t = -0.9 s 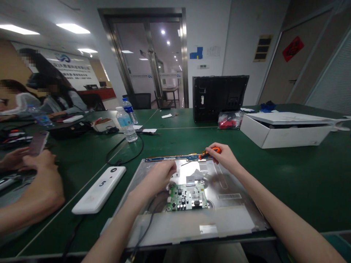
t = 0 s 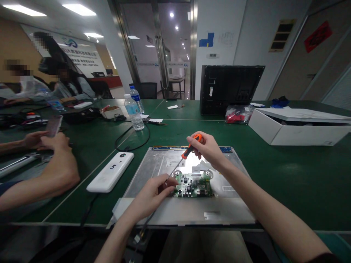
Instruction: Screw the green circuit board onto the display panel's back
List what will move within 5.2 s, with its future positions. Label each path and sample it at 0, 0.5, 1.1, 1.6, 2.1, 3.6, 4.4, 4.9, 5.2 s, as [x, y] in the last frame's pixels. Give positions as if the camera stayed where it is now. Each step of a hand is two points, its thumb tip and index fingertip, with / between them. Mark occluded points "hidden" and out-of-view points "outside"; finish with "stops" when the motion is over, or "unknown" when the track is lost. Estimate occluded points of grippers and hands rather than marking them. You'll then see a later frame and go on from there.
orange and black screwdriver: [187, 153] [187, 158] [187, 159] [187, 160] [187, 162] [187, 168] [180, 166] stops
left hand: [175, 188]/[176, 188] [176, 190]/[174, 194] [174, 192]/[175, 196] [175, 196]/[176, 198] stops
right hand: [186, 137]/[190, 142] [186, 142]/[191, 147] [186, 143]/[190, 148] [183, 147]/[188, 150] [182, 148]/[188, 151] [181, 155]/[186, 157] [178, 170]/[173, 151] [172, 174]/[173, 153] [174, 173]/[172, 151]

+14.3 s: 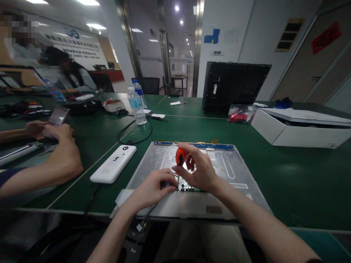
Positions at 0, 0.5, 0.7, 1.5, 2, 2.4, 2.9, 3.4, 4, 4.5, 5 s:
right hand: [175, 168]/[177, 148] [179, 166]/[178, 145] [176, 166]/[176, 148] [179, 167]/[176, 147] [176, 167]/[177, 149] [180, 166]/[178, 147] [179, 167]/[177, 147] [178, 166]/[177, 150] [179, 166]/[177, 148] [182, 167]/[177, 146] [178, 167]/[175, 150]

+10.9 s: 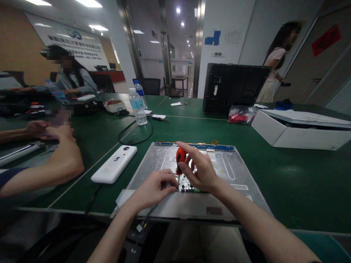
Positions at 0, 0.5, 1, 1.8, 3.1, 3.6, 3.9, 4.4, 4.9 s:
right hand: [181, 164]/[176, 145] [178, 166]/[177, 151] [178, 165]/[182, 151] [180, 165]/[181, 147] [180, 164]/[177, 147] [185, 163]/[177, 144] [178, 166]/[179, 151] stops

